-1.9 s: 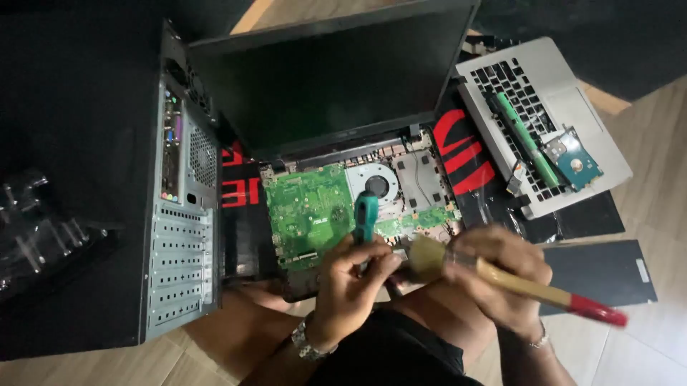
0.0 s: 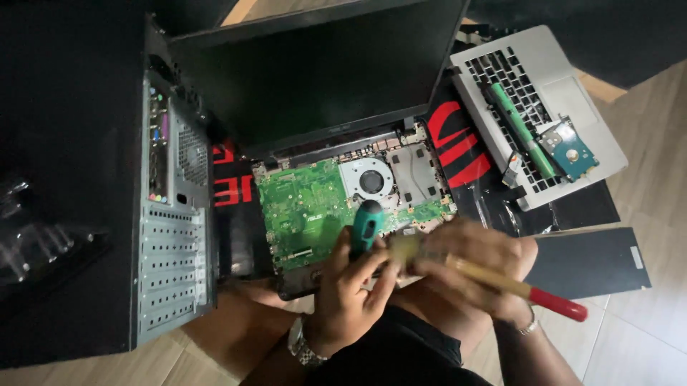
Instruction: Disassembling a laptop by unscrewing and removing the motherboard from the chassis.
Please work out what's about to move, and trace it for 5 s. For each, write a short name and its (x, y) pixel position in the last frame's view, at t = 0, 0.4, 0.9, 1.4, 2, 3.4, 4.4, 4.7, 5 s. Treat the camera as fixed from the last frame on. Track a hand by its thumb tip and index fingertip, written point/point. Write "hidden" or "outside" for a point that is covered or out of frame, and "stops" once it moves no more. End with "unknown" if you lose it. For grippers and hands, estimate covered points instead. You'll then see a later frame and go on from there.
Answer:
green-handled screwdriver: (366, 228) (356, 231) (362, 238) (381, 236) (389, 237) (465, 260) (437, 270) (422, 267) (379, 252)
wooden paintbrush with red tip: (488, 279) (551, 237) (584, 145) (566, 145) stops
small white ribbon cable: hidden (397, 267) (398, 273) (411, 273) (418, 268) hidden hidden hidden hidden
left hand: (387, 264)/(392, 251) (392, 273)/(386, 274) (392, 279)/(390, 280) (406, 280)/(403, 281) (412, 277)/(413, 274) (399, 318)/(402, 310) (345, 270)/(342, 248) (343, 266)/(342, 248) (342, 263)/(340, 248)
right hand: (425, 275)/(429, 255) (487, 221)/(508, 201) (562, 160)/(586, 144) (535, 182)/(549, 181) (518, 180)/(520, 184) (469, 273)/(460, 252) (433, 275)/(458, 258) (410, 285)/(409, 251) (371, 259)/(398, 237)

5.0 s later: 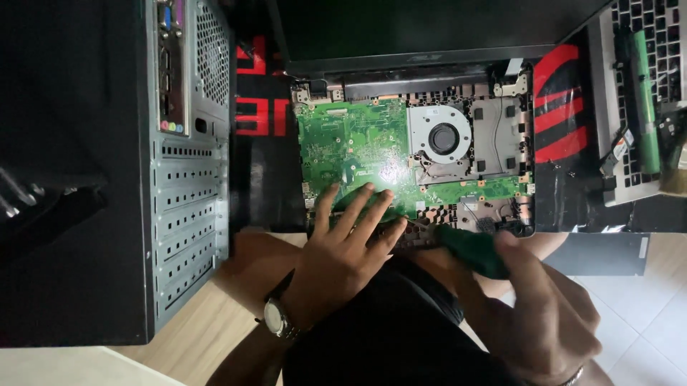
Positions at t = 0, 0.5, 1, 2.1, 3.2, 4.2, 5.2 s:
green-handled screwdriver: (468, 247) (466, 251) (486, 251) (466, 267) (467, 266) (469, 249) (467, 249)
left hand: (397, 235)/(404, 221) (396, 253)/(403, 225) (395, 254)/(403, 225) (447, 276)/(469, 234) (471, 271)/(469, 250) (456, 245)/(462, 230) (458, 252)/(470, 229)
right hand: (449, 247)/(509, 239) (460, 266)/(486, 238) (495, 275)/(523, 246) (513, 311)/(492, 271) (496, 309)/(493, 275) (498, 296)/(499, 252) (509, 303)/(496, 253)

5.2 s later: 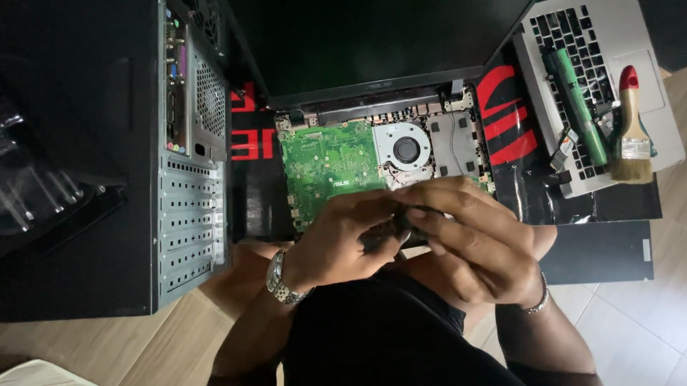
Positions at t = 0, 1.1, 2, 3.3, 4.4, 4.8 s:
green-handled screwdriver: (404, 223) (389, 226) (421, 213) (392, 202) (355, 204) (336, 202)
left hand: (408, 234)/(413, 212) (424, 212)/(372, 220) (419, 233)/(415, 216) (400, 222)/(396, 201) (383, 232)/(371, 200) (367, 230)/(352, 199)
right hand: (426, 253)/(412, 215) (427, 231)/(424, 210) (427, 245)/(411, 212) (388, 238)/(387, 219) (414, 222)/(421, 227) (513, 176)/(516, 181)

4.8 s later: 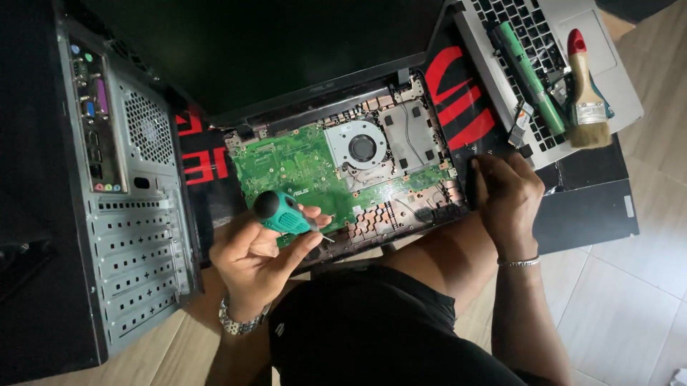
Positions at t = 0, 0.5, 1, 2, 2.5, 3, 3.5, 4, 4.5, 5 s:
green-handled screwdriver: (287, 217) (273, 228) (255, 237) (204, 231) (208, 244) (209, 241) (223, 241) (234, 240) (256, 268) (242, 268)
left hand: (323, 240)/(301, 212) (308, 242)/(288, 220) (290, 243)/(272, 233) (229, 240)/(215, 211) (234, 252)/(217, 225) (227, 249)/(213, 220) (235, 247)/(223, 230) (260, 242)/(235, 237) (282, 253)/(244, 253) (255, 259)/(240, 248)
right hand: (474, 160)/(478, 164) (488, 171)/(487, 169) (478, 176)/(476, 177) (463, 196)/(460, 183) (466, 193)/(461, 189) (470, 195)/(463, 188) (466, 194)/(461, 188) (462, 189)/(461, 187) (348, 260)/(355, 243) (201, 297)/(200, 275)

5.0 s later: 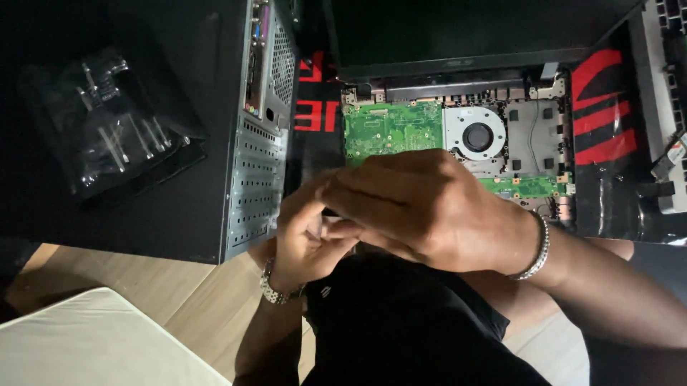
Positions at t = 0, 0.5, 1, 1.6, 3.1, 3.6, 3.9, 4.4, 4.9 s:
green-handled screwdriver: (352, 216) (344, 212) (334, 207) (350, 188) (356, 206) (362, 201) (363, 199) hidden hidden
left hand: (361, 212)/(352, 197) (349, 209)/(333, 223) (359, 213)/(343, 212) (365, 217)/(338, 185) (315, 228)/(330, 220) (302, 221)/(342, 211) (324, 225)/(345, 211) (354, 202)/(331, 224) (367, 204)/(350, 196)
right hand: (331, 229)/(333, 208) (333, 229)/(314, 206) (345, 221)/(320, 201) (343, 235)/(320, 201) (333, 278)/(296, 249) (334, 283)/(304, 253) (337, 283)/(311, 252) (337, 230)/(322, 204) (344, 237)/(327, 203)

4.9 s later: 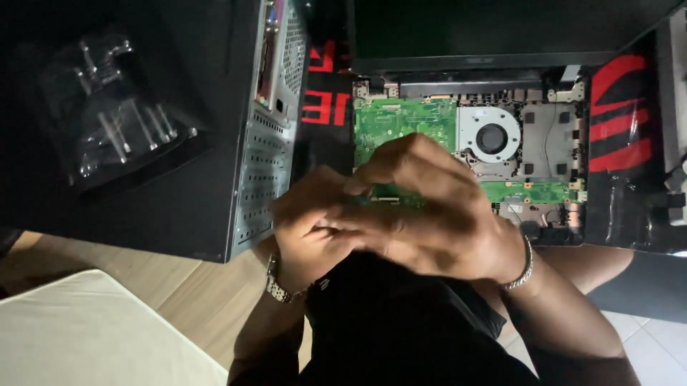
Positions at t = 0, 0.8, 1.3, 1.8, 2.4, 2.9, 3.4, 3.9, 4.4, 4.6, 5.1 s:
green-handled screwdriver: hidden (370, 209) (380, 188) (366, 186) (353, 184) (334, 203) (330, 188) (355, 174) (348, 164) (340, 148) (335, 80)
left hand: (378, 211)/(359, 201) (382, 205)/(365, 183) (380, 196)/(366, 186) (383, 207)/(377, 185) (387, 202)/(357, 196) (387, 224)/(362, 198) (373, 205)/(353, 186) (397, 188)/(381, 161) (388, 173)/(372, 152) (376, 157)/(364, 143) (363, 95)/(358, 65)
right hand: (356, 248)/(340, 211) (367, 239)/(352, 196) (373, 216)/(357, 180) (384, 215)/(357, 192) (410, 194)/(403, 170) (402, 233)/(400, 220) (610, 200)/(612, 200) (634, 204)/(641, 198) (613, 205)/(612, 201) (609, 204)/(606, 203) (609, 206)/(607, 207)

